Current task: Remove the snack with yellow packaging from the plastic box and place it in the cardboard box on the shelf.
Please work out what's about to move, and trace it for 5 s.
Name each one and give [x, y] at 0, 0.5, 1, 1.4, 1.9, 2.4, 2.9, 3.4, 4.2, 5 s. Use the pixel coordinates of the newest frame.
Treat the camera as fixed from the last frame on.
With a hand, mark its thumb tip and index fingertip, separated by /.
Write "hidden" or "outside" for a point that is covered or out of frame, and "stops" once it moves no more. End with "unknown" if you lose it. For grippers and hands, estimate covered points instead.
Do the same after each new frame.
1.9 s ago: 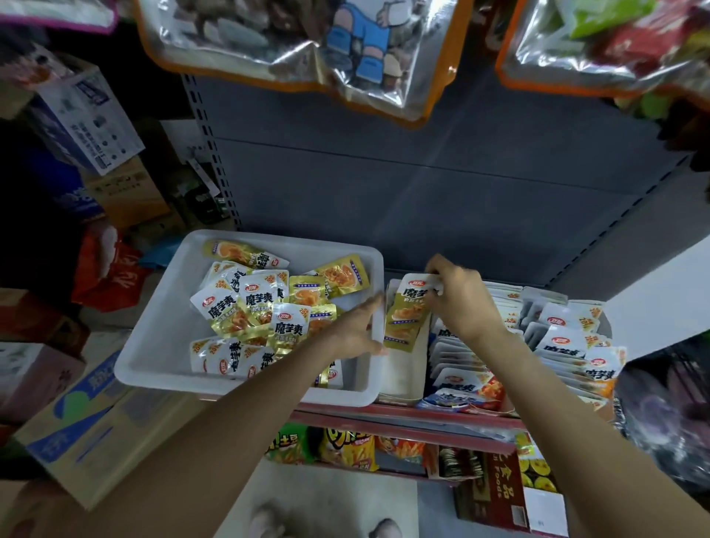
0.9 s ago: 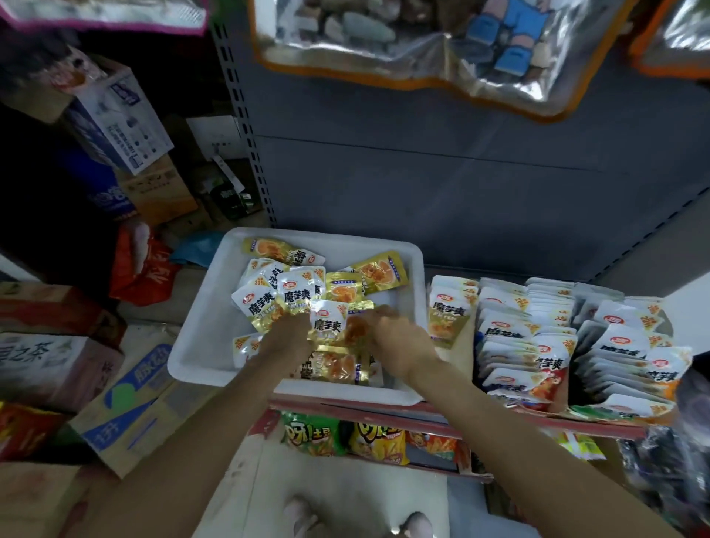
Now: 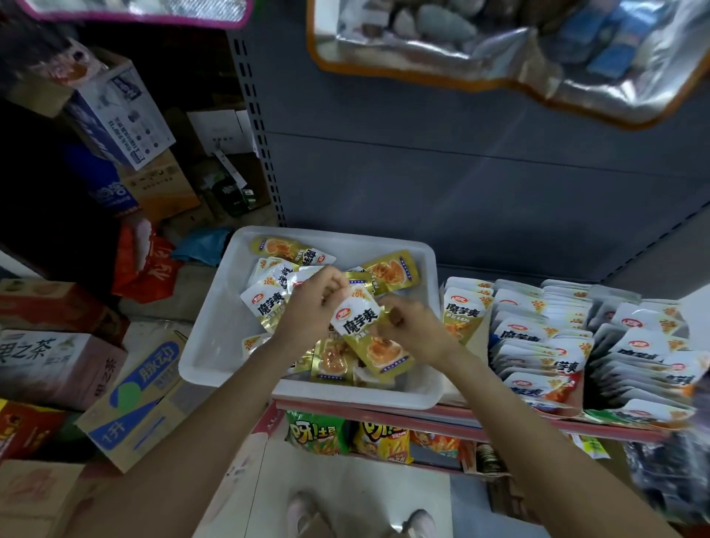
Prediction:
yellow and white snack packet: [372, 333] [487, 281] [470, 295] [459, 320] [462, 320] [462, 320] [462, 320] hidden hidden hidden
yellow and white snack packet: hidden [341, 327] [341, 327] [341, 327] [335, 338] [344, 336] [433, 290] [468, 324] stops
yellow and white snack packet: hidden hidden hidden hidden hidden hidden hidden [384, 336] [384, 336] [349, 318]
left hand: [348, 286]/[349, 288] [439, 336]/[421, 285] [442, 343]/[423, 285] [445, 339]/[426, 284] [313, 339]/[313, 323] [325, 330]/[330, 328] [405, 304]/[400, 287] [440, 347]/[431, 300] [359, 332]/[360, 314] [332, 333]/[318, 305]
right hand: [372, 327]/[373, 312] [498, 278]/[506, 231] [488, 276]/[485, 264] [486, 298]/[474, 280] [368, 335]/[362, 323] [351, 346]/[356, 332] [450, 273]/[455, 262] [489, 301]/[488, 299] [403, 326]/[393, 309] [367, 324]/[364, 325]

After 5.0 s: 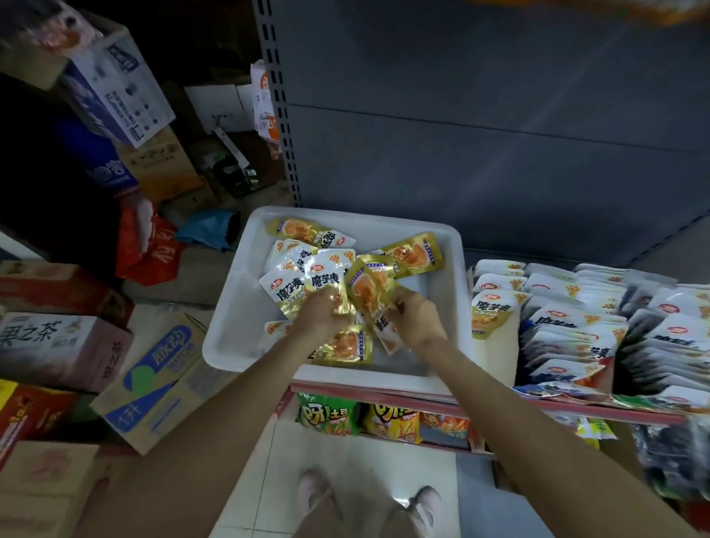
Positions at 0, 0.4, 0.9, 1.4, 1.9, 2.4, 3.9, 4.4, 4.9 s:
yellow and white snack packet: [375, 303] [446, 267] [534, 295] [491, 315] [492, 314] [492, 314] hidden hidden hidden
yellow and white snack packet: [374, 274] [374, 274] [374, 274] [374, 274] [374, 274] [365, 297] [484, 327] [488, 324] [492, 322]
left hand: [355, 318]/[339, 289] [396, 263]/[389, 256] [471, 329]/[465, 292] [472, 328]/[461, 288] [349, 327]/[336, 276] [325, 342]/[322, 283] [475, 334]/[461, 299] [406, 308]/[391, 288] [322, 340]/[324, 281]
right hand: [392, 308]/[389, 310] [479, 263]/[485, 256] [557, 256]/[555, 258] [516, 319]/[496, 295] [385, 314]/[390, 293] [377, 309]/[381, 308] [507, 304]/[489, 290] [457, 320]/[450, 297] [395, 318]/[377, 282]

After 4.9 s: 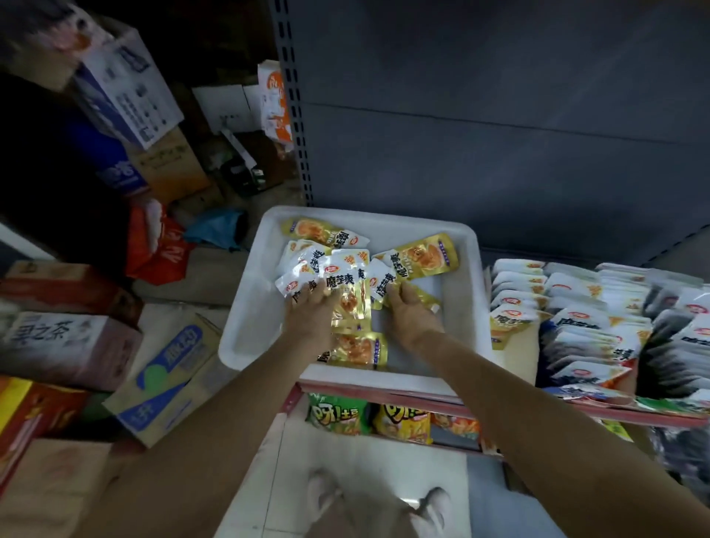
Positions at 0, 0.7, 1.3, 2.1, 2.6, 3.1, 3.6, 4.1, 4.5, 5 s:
yellow and white snack packet: [414, 262] [438, 291] [526, 314] [521, 332] [518, 343] stops
yellow and white snack packet: [422, 298] [422, 298] [422, 298] [422, 298] [415, 280] [425, 281] [586, 227] [555, 255] [523, 285] [519, 284]
left hand: [337, 340]/[339, 281] [425, 278]/[423, 271] [484, 318]/[478, 282] [428, 304]/[434, 287] [353, 339]/[346, 277] [387, 280]/[381, 269] [526, 301]/[516, 269] [512, 321]/[513, 297] [515, 319]/[511, 299] [405, 306]/[405, 289]
right hand: [410, 318]/[391, 282] [447, 295]/[446, 278] [552, 298]/[557, 299] [465, 291]/[453, 283] [406, 296]/[403, 262] [433, 279]/[441, 264] [585, 239]/[649, 163] [574, 249]/[600, 224] [566, 274]/[548, 275] [455, 293]/[436, 279]

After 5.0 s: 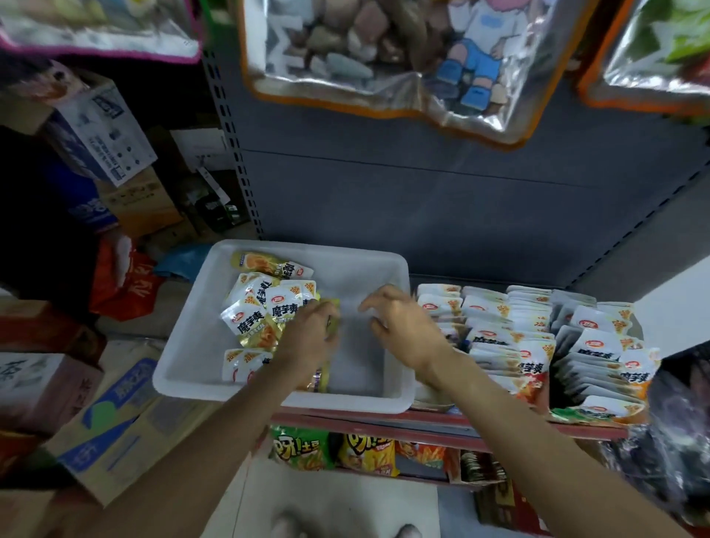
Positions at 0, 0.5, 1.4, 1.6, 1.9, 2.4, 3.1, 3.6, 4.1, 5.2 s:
yellow and white snack packet: [261, 367] [275, 373] [404, 301] [474, 267] [467, 268] [437, 312] [440, 306] [440, 306] hidden hidden
yellow and white snack packet: hidden hidden [259, 367] [259, 367] [259, 367] [259, 367] [259, 367] [263, 358] [351, 298] [455, 290]
left hand: [337, 329]/[338, 314] [277, 367]/[272, 336] [387, 279]/[386, 271] [414, 314]/[416, 293] [431, 342]/[432, 315] [430, 346]/[433, 329] [275, 349]/[267, 333] [250, 355]/[237, 338] [335, 266]/[336, 264] [428, 320]/[431, 312]
right hand: [374, 316]/[359, 304] [309, 363]/[307, 349] [410, 285]/[417, 252] [484, 265]/[526, 209] [483, 259]/[499, 247] [450, 319]/[442, 314] [307, 356]/[297, 344] [310, 351]/[301, 354] [362, 292]/[364, 288] [454, 286]/[459, 272]

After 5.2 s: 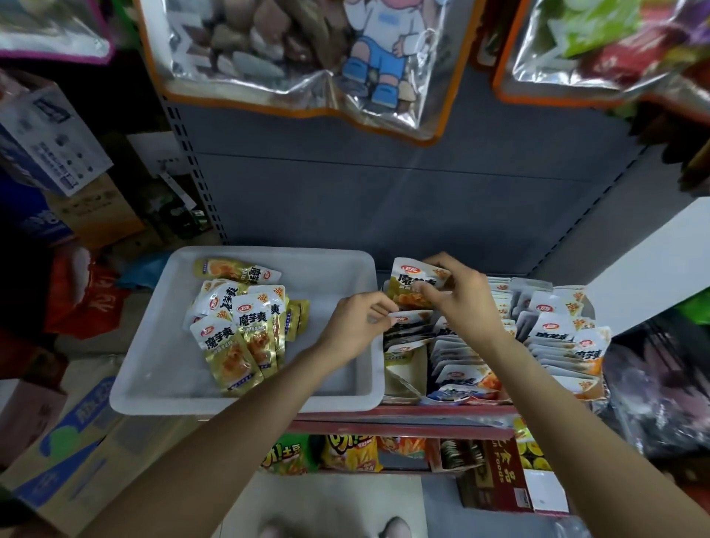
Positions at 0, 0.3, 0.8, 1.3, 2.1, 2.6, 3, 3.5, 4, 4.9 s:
yellow and white snack packet: [416, 284] [411, 292] [409, 296] [407, 300] hidden hidden hidden hidden hidden hidden
yellow and white snack packet: [226, 353] [226, 353] [226, 353] [229, 354] [312, 301] [436, 257] [411, 296] [408, 297] [405, 298] hidden
yellow and white snack packet: [256, 333] [256, 333] [256, 333] [256, 333] [256, 333] [256, 333] [256, 333] [256, 333] [252, 342] [409, 259]
left hand: [393, 315]/[396, 307] [393, 316]/[398, 309] [319, 317]/[322, 309] [232, 341]/[194, 331] [298, 284]/[301, 283] [385, 314]/[392, 302] [380, 316]/[392, 308] [339, 318]/[349, 313] [243, 341]/[240, 331] [367, 306]/[367, 291]
right hand: [416, 280]/[419, 266] [424, 286]/[420, 282] [370, 303]/[360, 293] [261, 360]/[257, 335] [333, 284]/[334, 272] [464, 245]/[468, 238] [434, 288]/[427, 286] [388, 297]/[377, 289] [272, 356]/[265, 341] [423, 256]/[418, 247]

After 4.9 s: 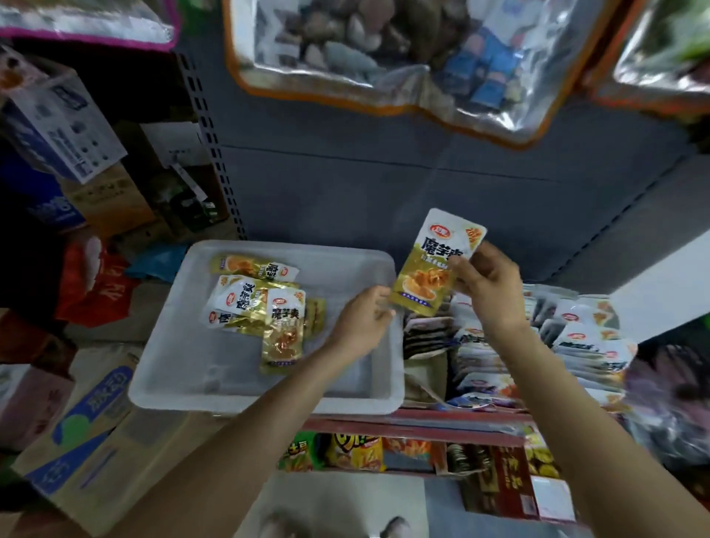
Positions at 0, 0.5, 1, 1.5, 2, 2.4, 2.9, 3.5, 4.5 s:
yellow and white snack packet: [437, 262] [446, 288] [427, 305] [427, 299] [427, 299] [427, 299] hidden hidden hidden
yellow and white snack packet: [284, 327] [284, 327] [284, 327] [284, 327] [271, 332] [310, 311] [449, 272] [459, 280] hidden
left hand: [389, 308]/[389, 292] [403, 323]/[413, 315] [399, 317]/[413, 309] [329, 329]/[338, 324] [270, 345]/[272, 340] [305, 322]/[303, 319] [388, 325]/[401, 305] [398, 334]/[411, 316] [367, 328]/[375, 315]
right hand: [451, 260]/[447, 250] [457, 293]/[454, 284] [445, 292]/[438, 296] [367, 319]/[354, 311] [286, 350]/[282, 338] [324, 305]/[322, 298] [458, 273]/[457, 261] [466, 276]/[461, 259] [406, 306]/[394, 296]

